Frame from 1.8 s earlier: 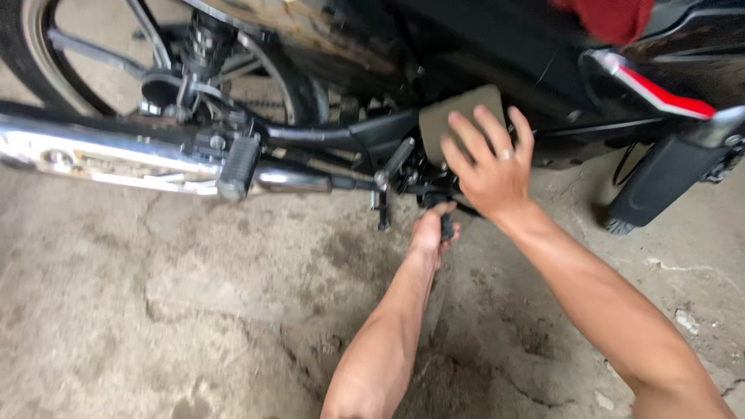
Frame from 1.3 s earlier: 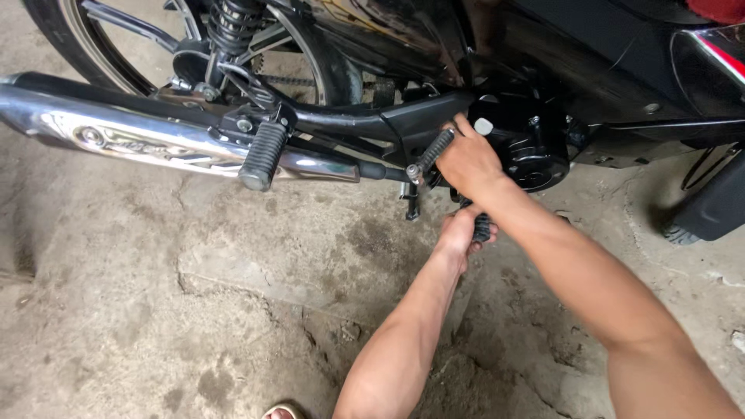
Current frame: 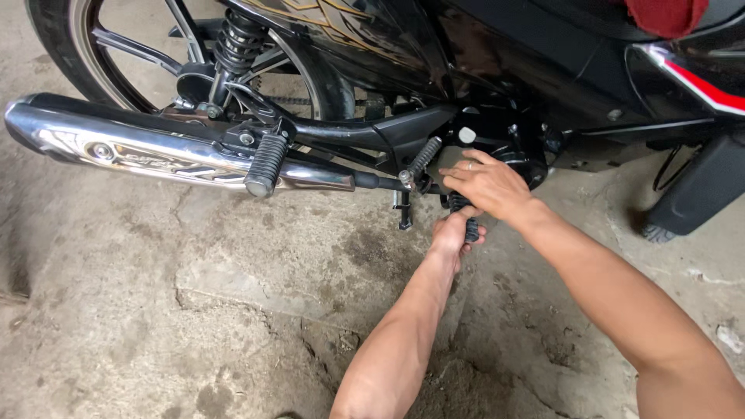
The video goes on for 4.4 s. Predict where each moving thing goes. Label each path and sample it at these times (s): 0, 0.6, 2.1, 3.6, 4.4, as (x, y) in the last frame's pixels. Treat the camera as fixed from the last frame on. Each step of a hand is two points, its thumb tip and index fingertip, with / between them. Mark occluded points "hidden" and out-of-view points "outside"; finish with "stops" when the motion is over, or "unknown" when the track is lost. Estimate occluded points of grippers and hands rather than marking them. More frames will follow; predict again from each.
gray-brown sponge pad: (452, 163) (441, 150) (428, 171) (420, 176) (445, 173)
left hand: (477, 207)/(479, 217) (469, 203)/(475, 214) (376, 182)/(383, 187) (396, 209)/(399, 198) (390, 168)/(395, 160)
right hand: (469, 198)/(450, 179) (455, 168)/(449, 147) (431, 172)/(436, 159) (417, 203)/(421, 176) (439, 177)/(442, 168)

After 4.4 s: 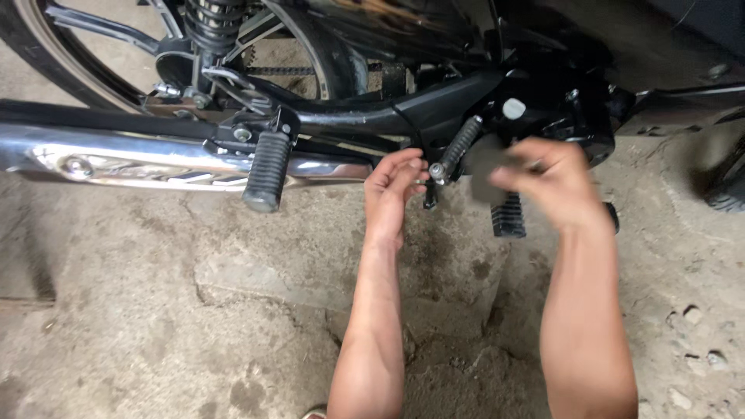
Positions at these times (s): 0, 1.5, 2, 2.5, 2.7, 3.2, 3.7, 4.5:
gray-brown sponge pad: (489, 169) (496, 116) (559, 89) (493, 99) (555, 118) (497, 122) (446, 183) (463, 96)
kick-start lever with ribbed rubber grip: (460, 145) (460, 145) (462, 146) (466, 151) (474, 151) (466, 160) (451, 146) (452, 156)
left hand: (417, 165)/(422, 154) (424, 166)/(442, 161) (426, 157)/(449, 163) (455, 137)/(473, 153) (462, 133)/(476, 155) (464, 136)/(474, 149) (427, 122)/(438, 109) (458, 172)/(460, 149)
right hand: (481, 175)/(484, 162) (480, 156)/(507, 113) (556, 137)/(543, 101) (530, 130)/(523, 99) (582, 110)/(576, 111) (516, 149)/(524, 132) (453, 201)/(455, 198) (487, 124)/(478, 98)

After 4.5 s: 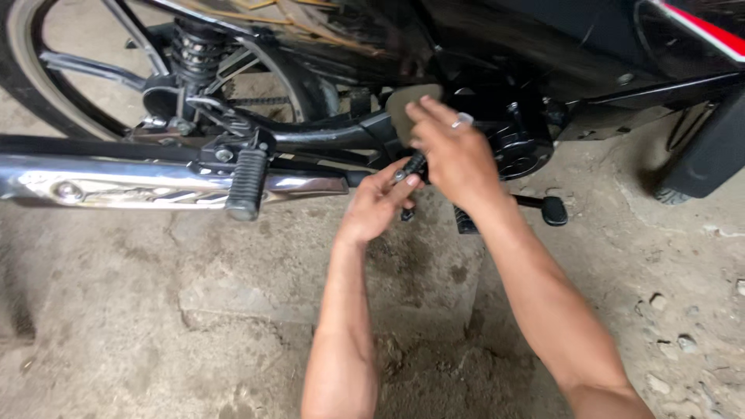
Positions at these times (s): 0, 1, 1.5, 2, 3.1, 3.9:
gray-brown sponge pad: (412, 111) (543, 123) (506, 198) (531, 183) (505, 186) (487, 193)
kick-start lever with ribbed rubber grip: (413, 164) (423, 159) (426, 152) (421, 149) (427, 149) (427, 149)
left hand: (418, 177)/(420, 157) (402, 180)/(413, 160) (399, 168)/(421, 174) (393, 170)/(417, 175) (487, 200)/(494, 198) (451, 189)/(468, 189)
right hand: (434, 133)/(424, 111) (555, 162)/(553, 130) (532, 201)/(528, 195) (546, 194)/(546, 188) (504, 219)/(509, 215) (516, 180)/(508, 181)

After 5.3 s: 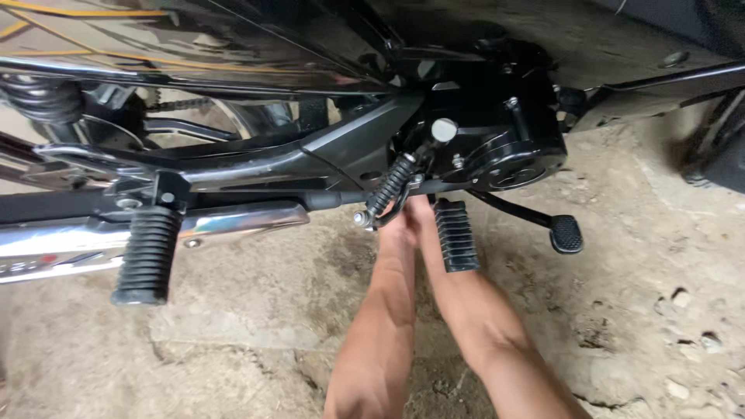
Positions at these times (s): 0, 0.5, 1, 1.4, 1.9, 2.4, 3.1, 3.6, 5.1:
gray-brown sponge pad: hidden hidden hidden hidden hidden (488, 213) (451, 248) (422, 209) hidden
left hand: (402, 183)/(404, 178) (409, 189)/(405, 186) (412, 190)/(414, 188) (417, 209)/(417, 194) (388, 189)/(385, 188) (490, 227)/(492, 222) (407, 244)/(407, 229) (411, 214)/(412, 209) (409, 213)/(407, 206)
right hand: (412, 169)/(406, 165) (434, 153)/(424, 151) (446, 177)/(433, 177) (460, 205)/(447, 201) (445, 192)/(438, 187) (503, 229)/(501, 217) (460, 235)/(454, 226) (456, 208)/(454, 203) (454, 202)/(444, 197)

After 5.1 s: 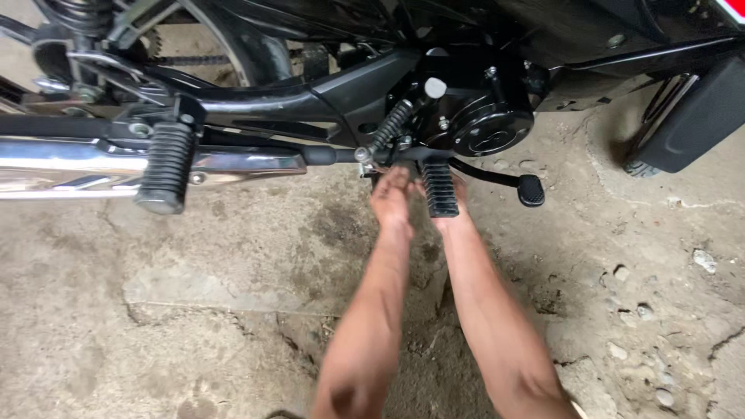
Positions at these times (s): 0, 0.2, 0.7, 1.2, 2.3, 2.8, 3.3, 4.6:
gray-brown sponge pad: hidden (425, 172) (436, 151) (434, 153) hidden (415, 177) (400, 200) (396, 189)
left hand: (405, 174)/(403, 169) (413, 189)/(414, 177) (405, 161)/(412, 154) (419, 151)/(411, 144) (401, 147)/(399, 144) (407, 170)/(404, 172) (388, 204)/(391, 203) (372, 213)/(380, 213)
right hand: (444, 168)/(435, 164) (451, 177)/(450, 171) (455, 172)/(453, 145) (449, 161)/(447, 155) (430, 154)/(421, 148) (440, 177)/(430, 173) (412, 204)/(402, 205) (398, 187)/(405, 181)

